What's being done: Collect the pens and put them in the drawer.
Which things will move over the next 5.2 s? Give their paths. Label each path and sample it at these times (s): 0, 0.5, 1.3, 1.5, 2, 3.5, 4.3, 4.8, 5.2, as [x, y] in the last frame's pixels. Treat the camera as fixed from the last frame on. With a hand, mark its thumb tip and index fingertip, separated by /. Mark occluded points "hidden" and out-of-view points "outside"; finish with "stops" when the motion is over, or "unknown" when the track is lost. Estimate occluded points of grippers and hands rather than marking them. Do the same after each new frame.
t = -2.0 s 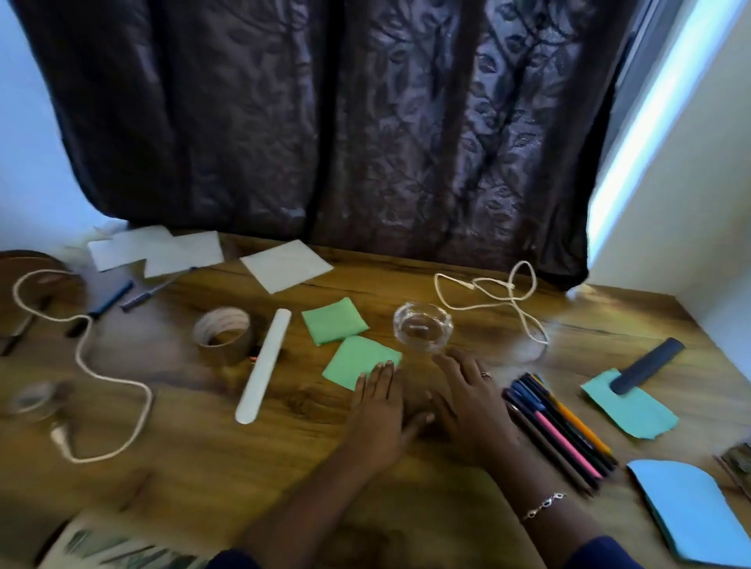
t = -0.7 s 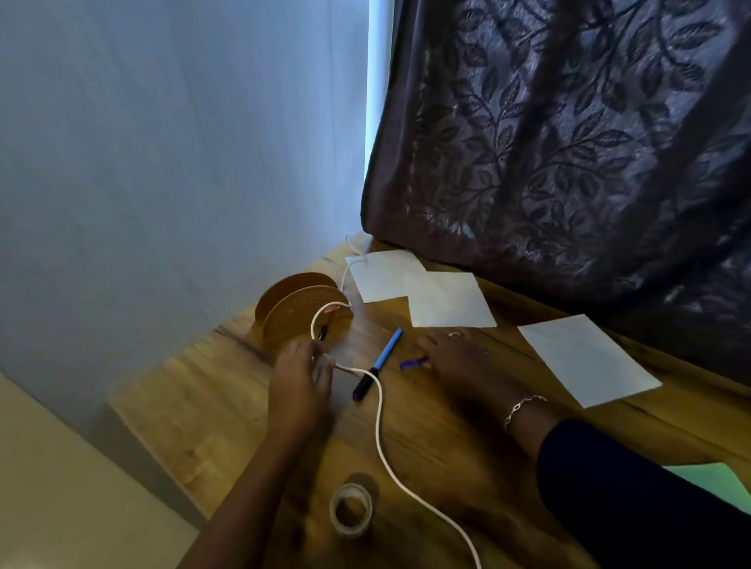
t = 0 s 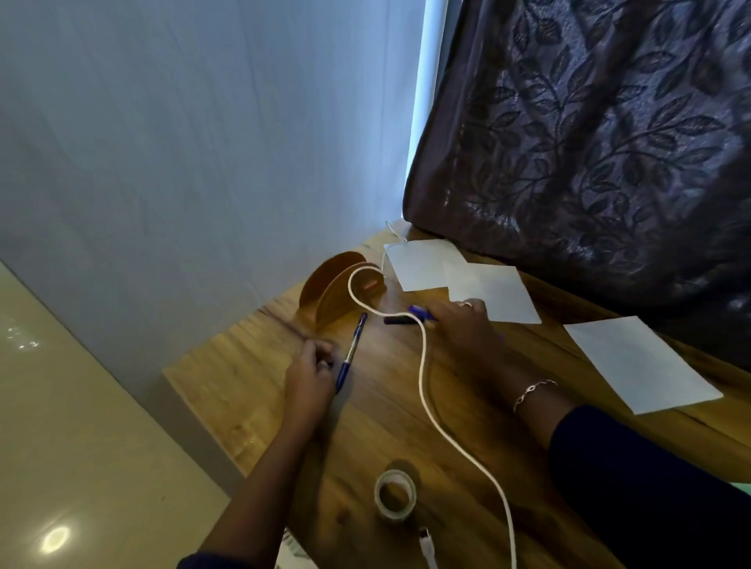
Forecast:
purple-capped pen: [452, 320] [513, 316] [377, 368] [422, 302] outside hidden hidden hidden hidden
light blue pen with black cap: [420, 319] [479, 313] [350, 374] [419, 310] outside hidden hidden hidden hidden
slim dark blue ballpoint pen: [351, 352] [351, 352] [357, 352] [401, 314] [708, 439] hidden hidden hidden hidden
white USB cable: [422, 393] [443, 420] stops
left hand: [324, 359]/[336, 349] [326, 362]/[336, 351] [307, 347]/[326, 338] [322, 347]/[341, 338] [725, 516]/[686, 461] outside unknown
right hand: [423, 328]/[423, 314] [478, 314]/[473, 304] [344, 370]/[332, 361] [388, 310]/[387, 298] [701, 424]/[715, 427] outside unknown

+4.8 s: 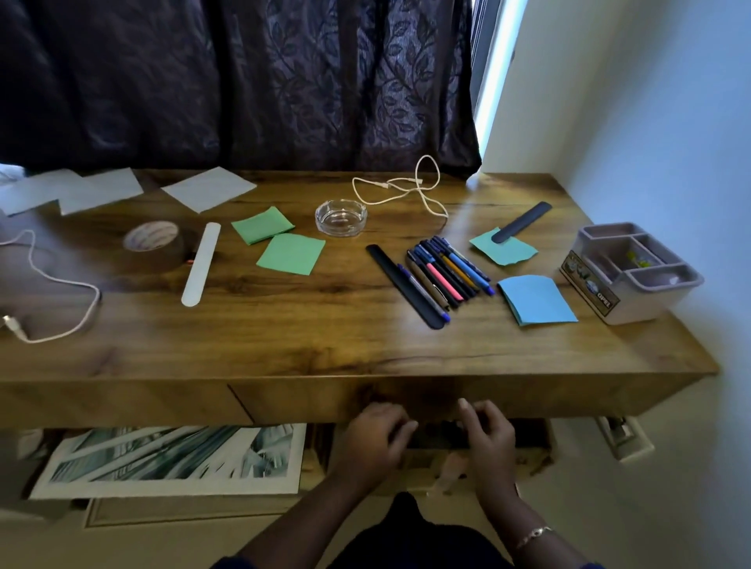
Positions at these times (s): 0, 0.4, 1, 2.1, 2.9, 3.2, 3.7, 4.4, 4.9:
wooden drawer: [464, 397] [454, 397] [454, 415] [485, 568] outside outside [435, 462] stops
left hand: [417, 421]/[412, 428] [342, 433]/[349, 420] [345, 468]/[353, 447] [440, 559]/[444, 558] outside outside [441, 541]/[444, 550] [410, 314]/[419, 292] [405, 318]/[417, 295]
right hand: [462, 397]/[457, 414] [499, 396]/[461, 405] [498, 427]/[466, 431] [474, 568]/[482, 566] outside outside [483, 553]/outside [452, 296]/[450, 292] [411, 285]/[434, 263]

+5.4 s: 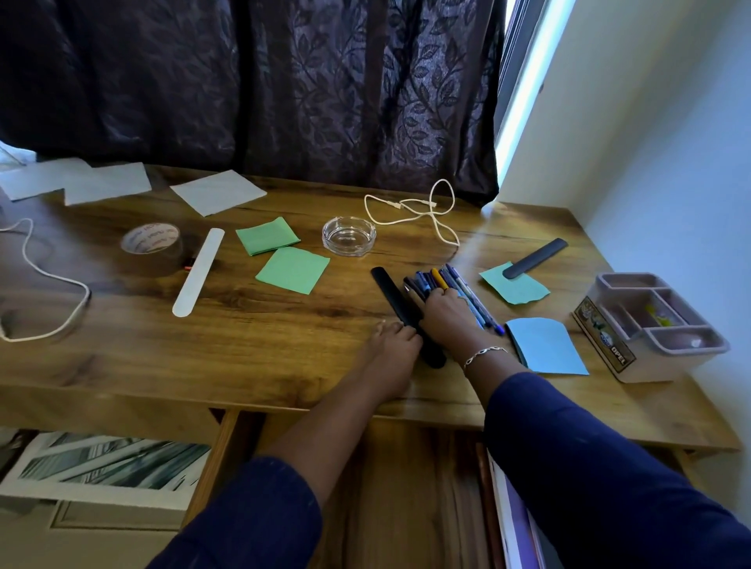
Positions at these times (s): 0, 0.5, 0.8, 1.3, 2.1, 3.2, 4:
bunch of pink, black and blue pens: [432, 305] [467, 294] [469, 322] [457, 383] outside outside outside
left hand: [407, 362]/[422, 327] [414, 326]/[416, 309] [481, 340]/[456, 291] [482, 373]/[481, 344] outside/[457, 561] outside/[453, 546] outside/[445, 542]
right hand: [427, 311]/[438, 296] [448, 301]/[445, 293] [448, 343]/[445, 323] [433, 405]/[428, 395] outside outside outside/[452, 534]

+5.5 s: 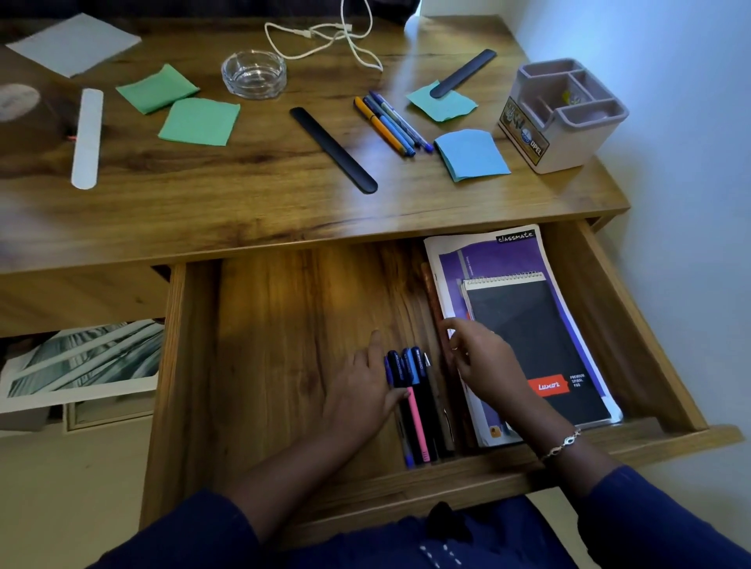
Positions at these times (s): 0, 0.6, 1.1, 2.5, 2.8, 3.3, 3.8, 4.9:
bunch of orange and blue pens: [391, 124] [391, 124] [387, 117] [408, 151] [384, 270] [368, 394] [364, 413] [386, 415]
left hand: [413, 378]/[381, 315] [393, 251]/[368, 192] [393, 165]/[358, 122] [415, 146]/[405, 120] [392, 251]/[392, 232] [382, 371]/[376, 352] [372, 398]/[339, 359] [393, 412]/[380, 348]
right hand: [454, 347]/[441, 322] [435, 258]/[425, 227] [407, 137]/[404, 119] [391, 176]/[380, 155] [373, 296]/[360, 281] [368, 411]/[363, 403] [397, 403]/[389, 398] [429, 410]/[405, 391]

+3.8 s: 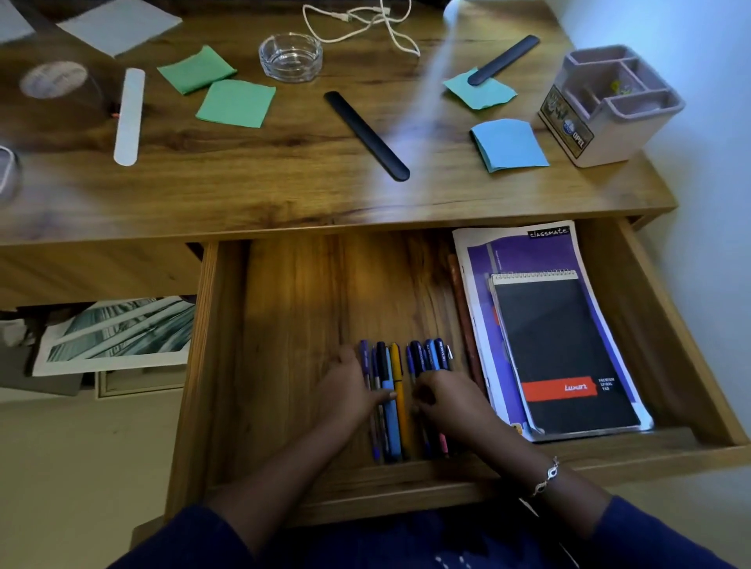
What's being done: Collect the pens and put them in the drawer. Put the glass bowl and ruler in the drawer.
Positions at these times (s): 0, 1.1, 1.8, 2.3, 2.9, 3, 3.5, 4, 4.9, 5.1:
bunch of pink, black and blue pens: [432, 397] [446, 398] [443, 395] [430, 299] [430, 299] [430, 299] hidden hidden hidden hidden
bunch of orange and blue pens: [385, 401] [407, 405] [405, 407] [390, 274] [390, 274] [390, 274] hidden hidden hidden hidden
wooden drawer: [446, 493] [446, 493] [446, 493] [479, 472] [449, 360] [445, 342] [432, 263] [422, 262] stops
left hand: [392, 387]/[361, 346] [413, 403]/[403, 337] [407, 423]/[423, 377] [460, 435]/[427, 400] [459, 376]/[434, 278] [449, 344]/[430, 265] [399, 263]/[408, 201] [411, 248]/[414, 198] [318, 88]/[309, 78] [282, 67]/[261, 54]
right hand: [417, 394]/[409, 388] [450, 402]/[426, 382] [458, 424]/[428, 387] [466, 438]/[462, 420] [428, 345]/[427, 293] [424, 326]/[426, 268] [421, 252]/[412, 205] [408, 245]/[407, 201] [346, 92]/[345, 99] [327, 65]/[322, 64]

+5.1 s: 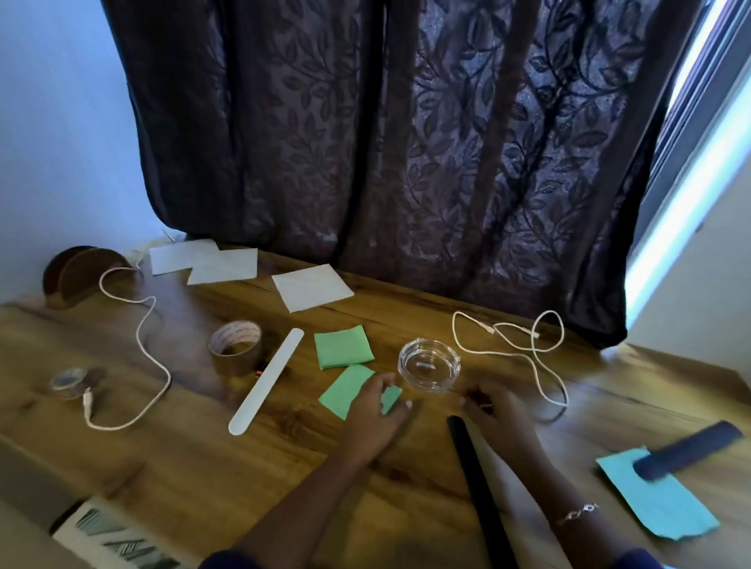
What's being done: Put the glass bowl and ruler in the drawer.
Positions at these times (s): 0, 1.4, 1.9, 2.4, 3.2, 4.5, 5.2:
clear glass bowl: [428, 365] [413, 530] [406, 559] [410, 552] stops
long black ruler: [481, 495] [481, 495] [481, 495] [481, 500] [496, 561] [490, 556] [490, 556]
white ruler: [266, 381] [266, 381] [266, 381] [266, 381] [266, 381] [275, 393] [543, 548]
left hand: [413, 396]/[399, 371] [361, 484]/[396, 482] [356, 527]/[383, 506] [390, 489]/[388, 449] [355, 507]/[354, 457] [229, 372]/[248, 392] [341, 497]/[363, 448]
right hand: [459, 400]/[455, 399] [458, 521]/[443, 499] [458, 566]/[441, 544] [492, 511]/[506, 511] [509, 533]/[517, 546] [281, 407]/[283, 409] outside

